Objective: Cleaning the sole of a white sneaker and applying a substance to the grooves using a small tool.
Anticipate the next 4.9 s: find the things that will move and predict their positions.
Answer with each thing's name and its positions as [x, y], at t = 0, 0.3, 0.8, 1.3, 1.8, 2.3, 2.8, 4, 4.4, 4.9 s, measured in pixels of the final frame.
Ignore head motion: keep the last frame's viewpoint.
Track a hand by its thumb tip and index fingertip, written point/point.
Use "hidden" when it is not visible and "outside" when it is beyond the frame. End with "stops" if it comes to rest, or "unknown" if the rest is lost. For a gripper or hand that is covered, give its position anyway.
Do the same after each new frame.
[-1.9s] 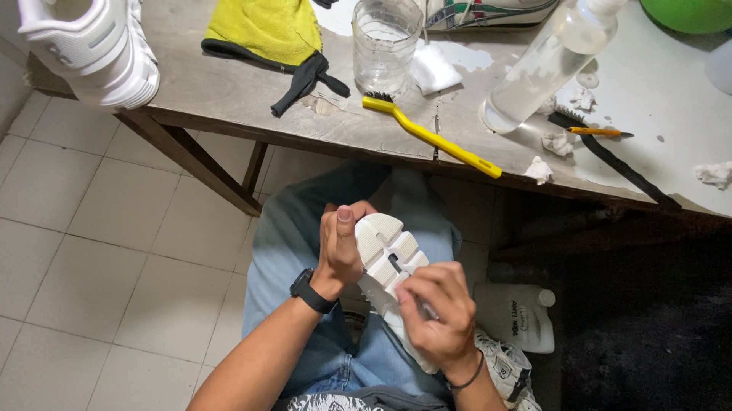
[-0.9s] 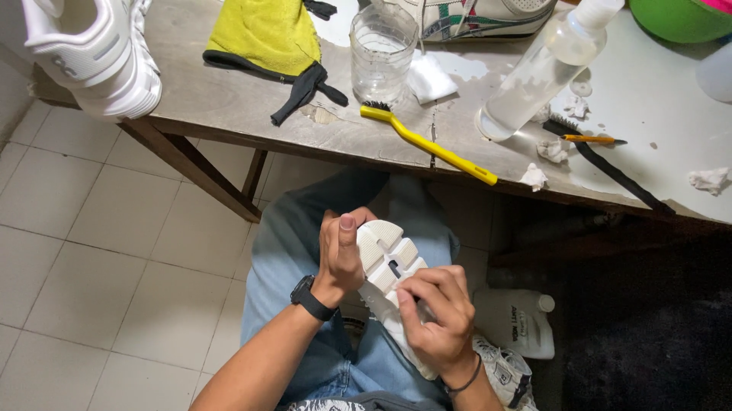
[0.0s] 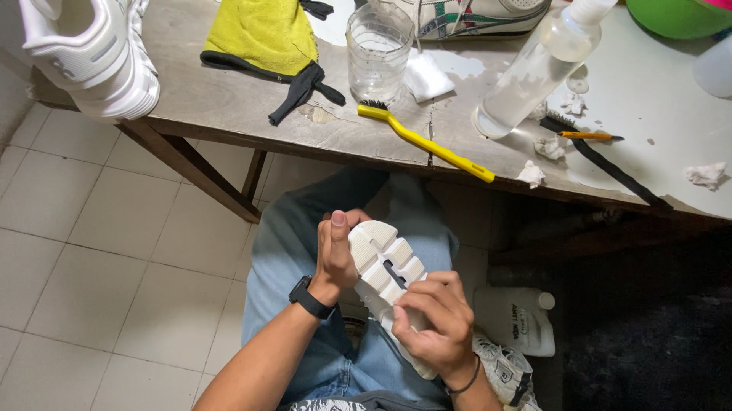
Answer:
right hand: [396, 304]/[400, 305] [395, 303]/[397, 305] [393, 306]/[397, 308] [399, 316]/[399, 316] [402, 312]/[405, 312] [402, 311]/[405, 309] [404, 321]/[404, 324] [412, 309]/[415, 313] [407, 309]/[412, 311] [415, 321]/[413, 318]

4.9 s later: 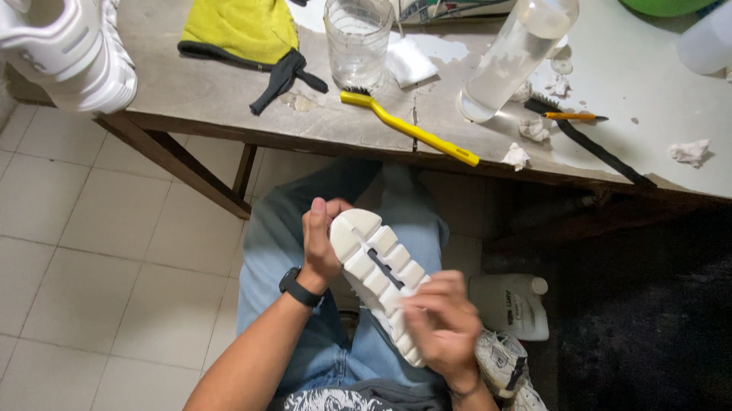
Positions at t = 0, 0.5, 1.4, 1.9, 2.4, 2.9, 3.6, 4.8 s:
white sneaker with grooved sole: [387, 281] [392, 275] [382, 300] [385, 294] [385, 295] [394, 288] [388, 278] [390, 274]
small white cleaning wad: hidden [477, 252] hidden hidden hidden [421, 269] hidden [410, 234]
left hand: [318, 206]/[358, 230] [307, 276]/[329, 261] [371, 334]/[393, 234] [375, 322]/[405, 229] [375, 320]/[410, 229] [378, 317]/[417, 223] [369, 387]/[369, 255] [379, 341]/[381, 248]
right hand: [406, 308]/[405, 305] [493, 258]/[490, 251] [435, 249]/[437, 245] [400, 255]/[399, 255] [408, 254]/[405, 252] [425, 276]/[426, 272] [411, 247]/[411, 248] [416, 237]/[412, 235]

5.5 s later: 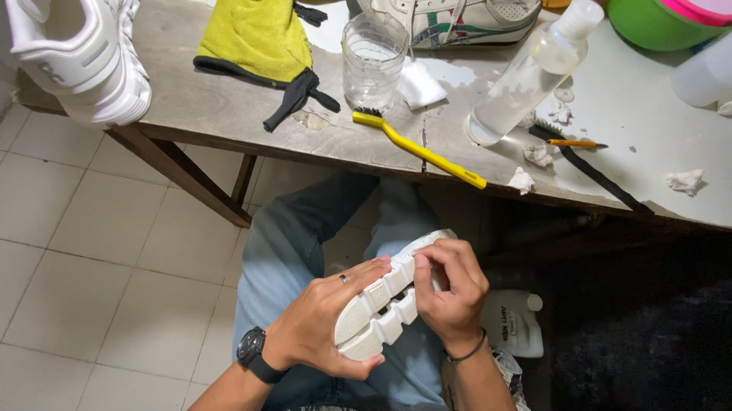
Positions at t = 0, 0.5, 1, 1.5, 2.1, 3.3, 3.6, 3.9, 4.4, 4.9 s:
right hand: [423, 255]/[421, 254] [415, 280]/[415, 280] [410, 275]/[411, 276] [417, 269]/[418, 272] [398, 273]/[395, 272] [382, 298]/[380, 290] [383, 292]/[380, 280] [390, 289]/[385, 280] [378, 300]/[375, 290] [383, 296]/[380, 284]

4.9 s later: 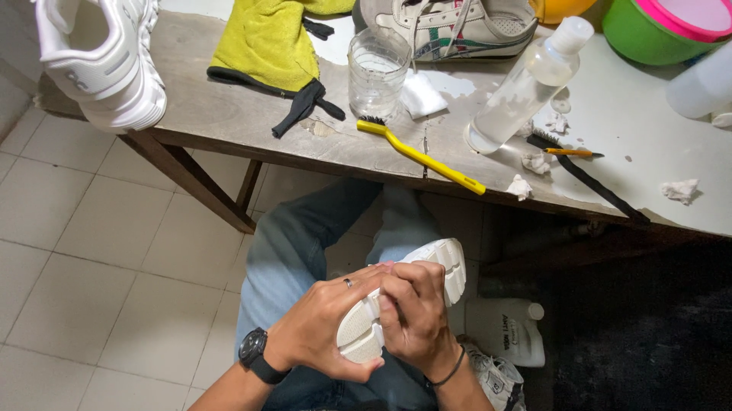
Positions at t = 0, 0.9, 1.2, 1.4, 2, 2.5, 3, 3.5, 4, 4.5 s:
white sneaker with grooved sole: [398, 300] [400, 301] [398, 301] [398, 302] [400, 302] [400, 295] [400, 292] [397, 291] [384, 284] [382, 289]
small white cleaning wad: hidden hidden hidden hidden hidden hidden hidden [391, 300] [444, 272] [511, 258]
left hand: [378, 359]/[393, 276] [379, 359]/[399, 284] [379, 362]/[396, 276] [379, 362]/[395, 275] [380, 360]/[398, 274] [376, 357]/[396, 270] [377, 356]/[392, 266] [372, 352]/[391, 265] [343, 344]/[354, 265] [347, 359]/[352, 272]
right hand: [385, 297]/[382, 285] [381, 302]/[376, 292] [411, 291]/[408, 287] [398, 296]/[397, 294] [401, 291]/[399, 288] [383, 316]/[383, 310] [382, 305]/[384, 303] [390, 300]/[396, 307] [444, 279]/[444, 276] [524, 259]/[520, 263]

